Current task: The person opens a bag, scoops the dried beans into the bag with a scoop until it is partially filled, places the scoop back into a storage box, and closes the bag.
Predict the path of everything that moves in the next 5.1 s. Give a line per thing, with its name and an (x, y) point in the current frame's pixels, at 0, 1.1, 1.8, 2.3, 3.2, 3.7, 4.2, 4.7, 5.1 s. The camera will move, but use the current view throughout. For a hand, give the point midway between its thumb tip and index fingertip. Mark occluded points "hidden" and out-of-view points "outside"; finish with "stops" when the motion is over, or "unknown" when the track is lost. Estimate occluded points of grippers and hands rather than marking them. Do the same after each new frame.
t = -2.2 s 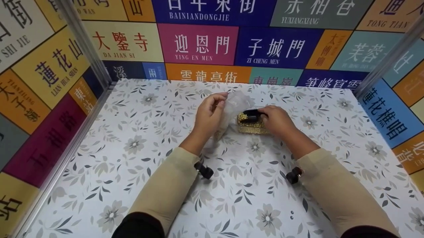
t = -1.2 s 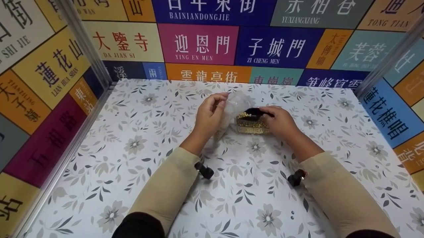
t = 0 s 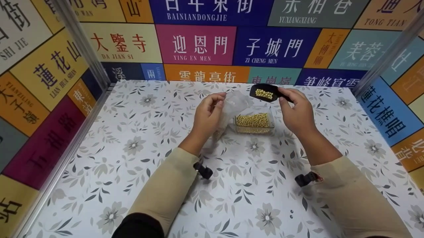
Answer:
black plastic scoop: (266, 93) (257, 97) (268, 112) (265, 120) (263, 121) (259, 121) (261, 121) (259, 121) (255, 121)
right hand: (283, 90) (274, 91) (282, 106) (278, 113) (277, 114) (271, 115) (273, 114) (269, 115) (265, 115)

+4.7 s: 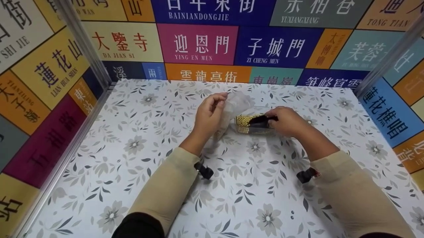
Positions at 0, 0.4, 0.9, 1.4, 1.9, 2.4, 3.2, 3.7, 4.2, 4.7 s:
black plastic scoop: (260, 121) (256, 121) (251, 120) (254, 117) (266, 104) (260, 95) (257, 96) (268, 102) (265, 111) (263, 115)
right hand: (271, 115) (267, 116) (263, 115) (268, 111) (281, 100) (276, 90) (273, 90) (283, 96) (278, 103) (275, 109)

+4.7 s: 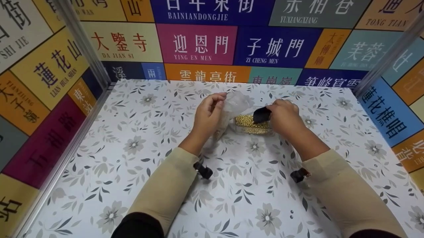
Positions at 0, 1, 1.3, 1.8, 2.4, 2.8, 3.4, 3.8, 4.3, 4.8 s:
black plastic scoop: (262, 115) (248, 117) (249, 116) (257, 112) (264, 103) (266, 94) (256, 97) (256, 98) (267, 96) (266, 109)
right hand: (274, 108) (261, 110) (262, 109) (270, 107) (279, 100) (283, 92) (272, 92) (271, 92) (284, 92) (282, 103)

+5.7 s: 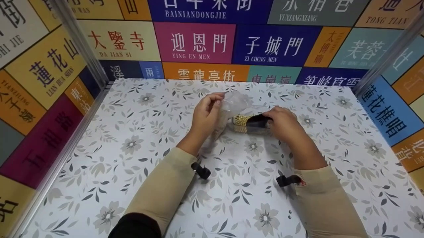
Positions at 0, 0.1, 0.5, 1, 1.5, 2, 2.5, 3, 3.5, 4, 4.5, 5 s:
black plastic scoop: (258, 120) (257, 120) (250, 121) (247, 121) (248, 118) (250, 116) (260, 104) (265, 95) (257, 97) (257, 98) (261, 95) (264, 106)
right hand: (270, 115) (269, 115) (262, 116) (260, 114) (262, 111) (263, 110) (275, 100) (282, 92) (274, 93) (274, 92) (279, 91) (279, 100)

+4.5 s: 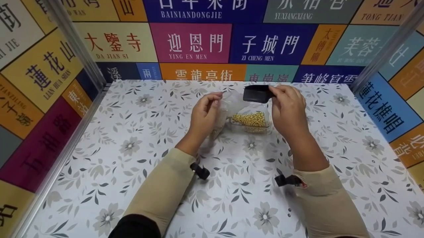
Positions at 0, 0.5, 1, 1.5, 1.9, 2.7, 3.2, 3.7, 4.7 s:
black plastic scoop: (258, 94) (261, 104) (259, 114) (258, 115) (254, 116) (245, 118) (251, 111) (256, 104) (250, 94)
right hand: (276, 89) (277, 98) (271, 106) (271, 110) (267, 110) (259, 110) (265, 105) (270, 100) (266, 88)

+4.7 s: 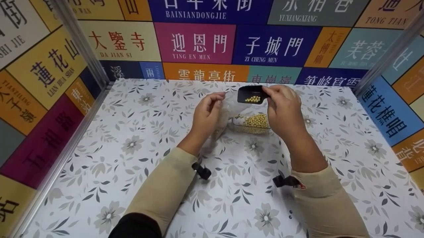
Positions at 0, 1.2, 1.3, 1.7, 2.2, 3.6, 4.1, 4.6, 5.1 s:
translucent plastic bag: (228, 111) (228, 110) (228, 110) (228, 110) (228, 110) (226, 115) (220, 115) (219, 116) (221, 126)
black plastic scoop: (253, 95) (261, 101) (257, 106) (249, 117) (247, 120) (265, 122) stops
right hand: (270, 89) (276, 96) (272, 99) (263, 110) (257, 111) (233, 108) (230, 110) (231, 111) (238, 109)

